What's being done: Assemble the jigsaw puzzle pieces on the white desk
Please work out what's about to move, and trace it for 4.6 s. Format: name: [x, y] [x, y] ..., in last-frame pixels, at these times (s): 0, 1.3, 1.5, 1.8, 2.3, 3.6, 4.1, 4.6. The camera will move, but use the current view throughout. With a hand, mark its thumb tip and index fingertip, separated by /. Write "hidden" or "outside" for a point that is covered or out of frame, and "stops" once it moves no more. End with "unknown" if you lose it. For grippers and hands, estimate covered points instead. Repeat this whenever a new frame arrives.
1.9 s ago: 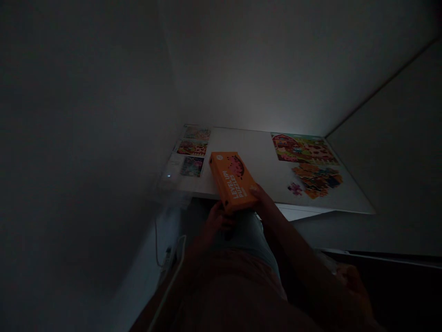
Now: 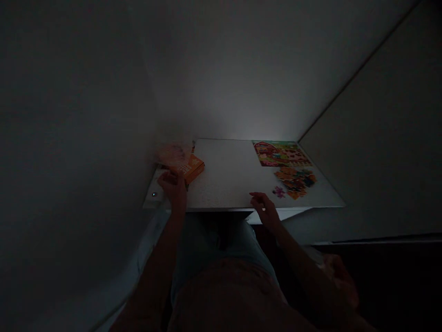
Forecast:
clear plastic bag: [173, 154] [177, 151] [177, 151] [177, 151] [175, 146] [215, 170] [207, 169] [208, 170]
pink puzzle piece: [279, 192] [279, 192] [274, 188] [247, 181] [246, 177] hidden hidden hidden
pile of orange-backed puzzle pieces: [296, 180] [296, 180] [296, 180] [296, 180] [296, 180] [237, 166] [224, 164] hidden
left hand: [181, 169]/[172, 172] [212, 184]/[204, 175] [213, 185]/[204, 175] [213, 186]/[208, 179] [183, 152]/[178, 153] [199, 182]/[197, 181] [190, 180]/[188, 180] [190, 180]/[188, 179]
right hand: [251, 200]/[248, 194] [281, 210]/[279, 202] [268, 197]/[271, 186] [243, 192]/[245, 179] [241, 192]/[245, 176] [223, 177]/[233, 162] [235, 175]/[248, 166] unknown

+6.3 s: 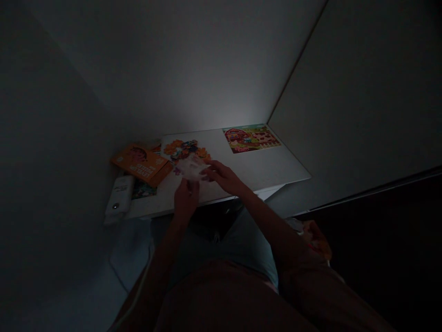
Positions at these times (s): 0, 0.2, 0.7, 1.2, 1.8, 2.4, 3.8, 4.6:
clear plastic bag: [193, 170] [186, 176] [186, 176] [194, 175] [204, 172] [210, 173] hidden [216, 169]
assembled farm jigsaw puzzle: [251, 138] [251, 137] [249, 144] [251, 162] [254, 159] [259, 157] stops
teal-backed puzzle piece: hidden hidden hidden hidden hidden [248, 159] [221, 161] [219, 175]
right hand: [205, 171]/[202, 164] [226, 156]/[231, 147] [234, 166]/[238, 159] [241, 194]/[242, 181] [250, 166]/[251, 166] [250, 150]/[251, 153] [237, 151]/[236, 149] [253, 186]/[252, 166]

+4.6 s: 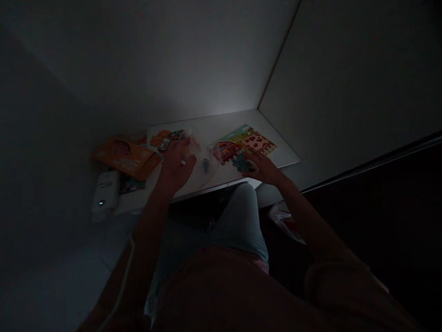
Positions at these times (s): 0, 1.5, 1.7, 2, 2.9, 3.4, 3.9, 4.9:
clear plastic bag: [202, 159] [204, 158] [200, 159] [196, 156] [183, 151] [188, 152] stops
teal-backed puzzle fragment: [242, 162] [210, 163] [207, 167] [203, 165] hidden hidden hidden hidden
left hand: [192, 156]/[192, 140] [200, 161]/[198, 142] [193, 160]/[191, 142] [184, 150]/[183, 139] [182, 167]/[178, 166] stops
right hand: [243, 174]/[241, 154] [210, 154]/[203, 146] [211, 152]/[205, 147] [211, 156]/[206, 149] [225, 150]/[224, 144] [219, 161]/[219, 153] [225, 153]/[219, 151] unknown

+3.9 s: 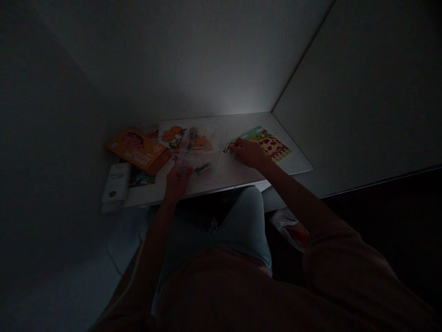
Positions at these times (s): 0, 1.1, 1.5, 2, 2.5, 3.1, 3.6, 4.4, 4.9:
teal-backed puzzle piece: hidden hidden hidden hidden hidden hidden hidden [242, 137] [213, 129]

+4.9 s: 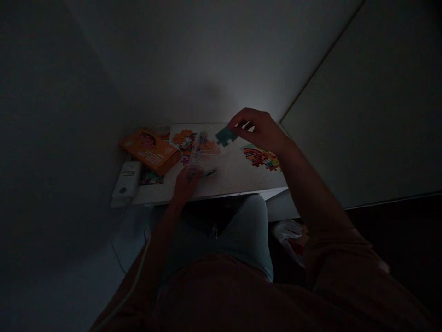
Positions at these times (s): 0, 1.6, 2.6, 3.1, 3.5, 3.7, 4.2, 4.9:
assembled farm jigsaw puzzle: [266, 157] [266, 157] hidden [262, 157] [255, 161] stops
right hand: [232, 127]/[232, 125] [269, 151]/[266, 152] unknown

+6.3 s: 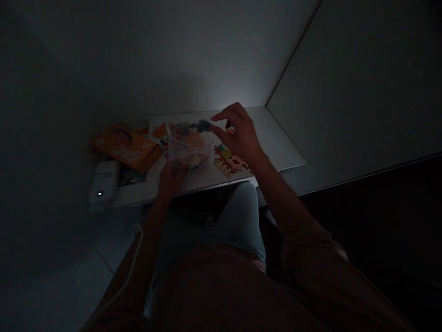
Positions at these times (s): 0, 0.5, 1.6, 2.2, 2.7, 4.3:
assembled farm jigsaw puzzle: [233, 157] [233, 157] [233, 157] [233, 157] [233, 157] [243, 143]
large teal-backed puzzle fragment: hidden hidden [234, 151] [228, 106] hidden hidden
right hand: [214, 127]/[215, 118] [227, 175]/[231, 165] [239, 159]/[232, 156] [230, 118]/[226, 109] [199, 131]/[195, 129] [247, 148]/[261, 135]

